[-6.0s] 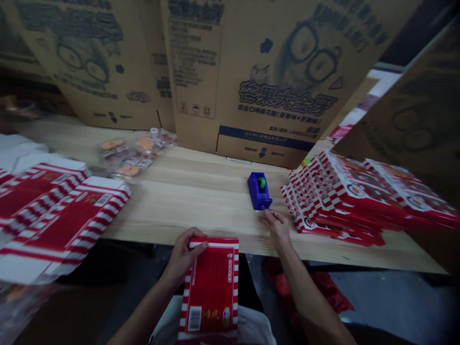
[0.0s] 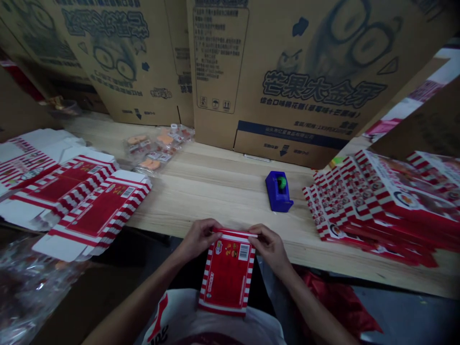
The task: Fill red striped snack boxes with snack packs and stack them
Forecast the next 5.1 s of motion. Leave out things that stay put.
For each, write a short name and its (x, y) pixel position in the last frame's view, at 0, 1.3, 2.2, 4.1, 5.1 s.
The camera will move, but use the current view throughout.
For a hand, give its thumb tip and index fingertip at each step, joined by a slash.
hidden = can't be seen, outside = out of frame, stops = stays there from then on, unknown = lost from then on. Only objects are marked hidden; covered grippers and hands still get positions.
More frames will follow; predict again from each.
red striped snack box: (228, 271) (203, 261) (202, 276) (187, 223) (180, 221)
clear snack pack: (165, 144) (165, 144) (165, 144) hidden (232, 212)
left hand: (223, 234)/(223, 234) (221, 216)/(218, 216) (219, 235)/(219, 237) (184, 230)/(190, 207) (188, 237)/(187, 202)
right hand: (250, 237)/(249, 238) (287, 212)/(285, 216) (231, 242)/(226, 243) unknown

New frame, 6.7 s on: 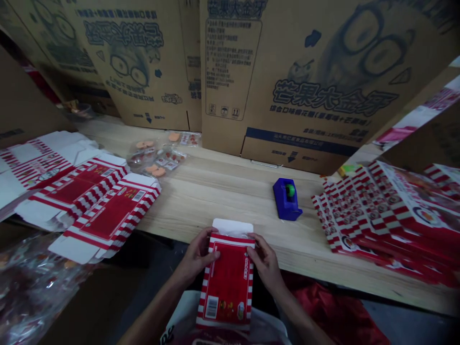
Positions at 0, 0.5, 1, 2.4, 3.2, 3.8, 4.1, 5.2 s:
red striped snack box: (228, 278) (225, 281) (224, 285) (227, 279) (216, 266) (214, 271) (223, 274) outside
left hand: (221, 248)/(218, 232) (218, 239)/(214, 230) (212, 242)/(213, 243) (227, 243)/(222, 239) (234, 230)/(230, 227) (240, 238)/(238, 235) (244, 254)/(247, 251) unknown
right hand: (248, 246)/(247, 236) (240, 242)/(241, 239) (238, 245)/(238, 240) unknown

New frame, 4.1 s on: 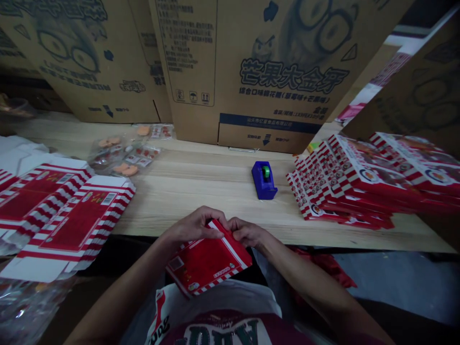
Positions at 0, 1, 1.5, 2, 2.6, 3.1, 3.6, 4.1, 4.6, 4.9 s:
red striped snack box: (208, 259) (408, 143) (367, 156) stops
red striped snack box: (78, 222) hidden hidden (137, 214) (217, 211) (211, 224) (215, 251) (215, 253) (216, 261) (217, 258)
right hand: (230, 236)/(224, 240) (459, 176)/outside (381, 205)/(415, 187) (197, 224)/(197, 197) (233, 198)/(232, 191) (224, 205)/(223, 201) (232, 213)/(229, 205) (231, 214)/(231, 214) (230, 221)/(229, 217) (231, 217)/(232, 218)

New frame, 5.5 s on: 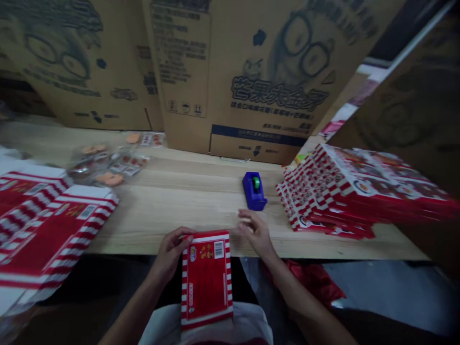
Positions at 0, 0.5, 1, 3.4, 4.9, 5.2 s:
red striped snack box: (207, 278) (204, 263) (174, 271) (159, 241) (161, 233) (167, 223)
clear snack pack: (121, 171) (121, 171) (121, 171) hidden (202, 205) hidden
left hand: (196, 237)/(195, 235) (192, 223)/(189, 217) (195, 220)/(194, 218) (161, 251)/(163, 223) (175, 249)/(171, 213) (183, 238)/(167, 206)
right hand: (243, 221)/(243, 216) (265, 196)/(262, 198) (259, 210)/(258, 216) unknown

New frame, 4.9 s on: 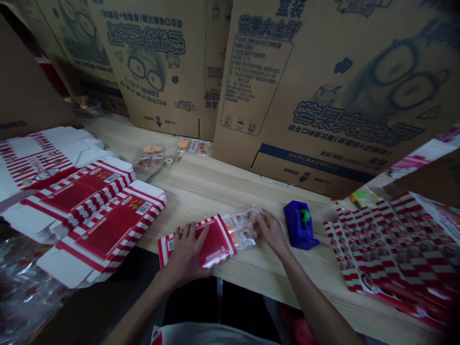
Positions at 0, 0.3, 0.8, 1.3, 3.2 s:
red striped snack box: (198, 246) (207, 239) (234, 292) (236, 312) (247, 325)
left hand: (209, 269)/(209, 227) (220, 259)/(209, 221) (220, 264)/(218, 237) (226, 266)/(222, 269) (229, 268)/(225, 268)
right hand: (257, 215)/(257, 209) (241, 237)/(250, 227) (258, 261)/(259, 244) (257, 268)/(260, 265) unknown

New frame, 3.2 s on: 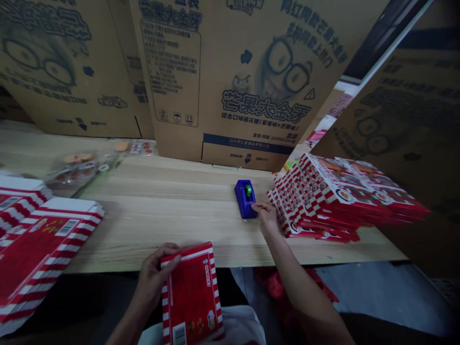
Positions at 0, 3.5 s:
red striped snack box: (191, 297) (394, 173)
red striped snack box: (32, 254) (164, 237)
left hand: (178, 256)/(175, 258) (177, 251)/(156, 219)

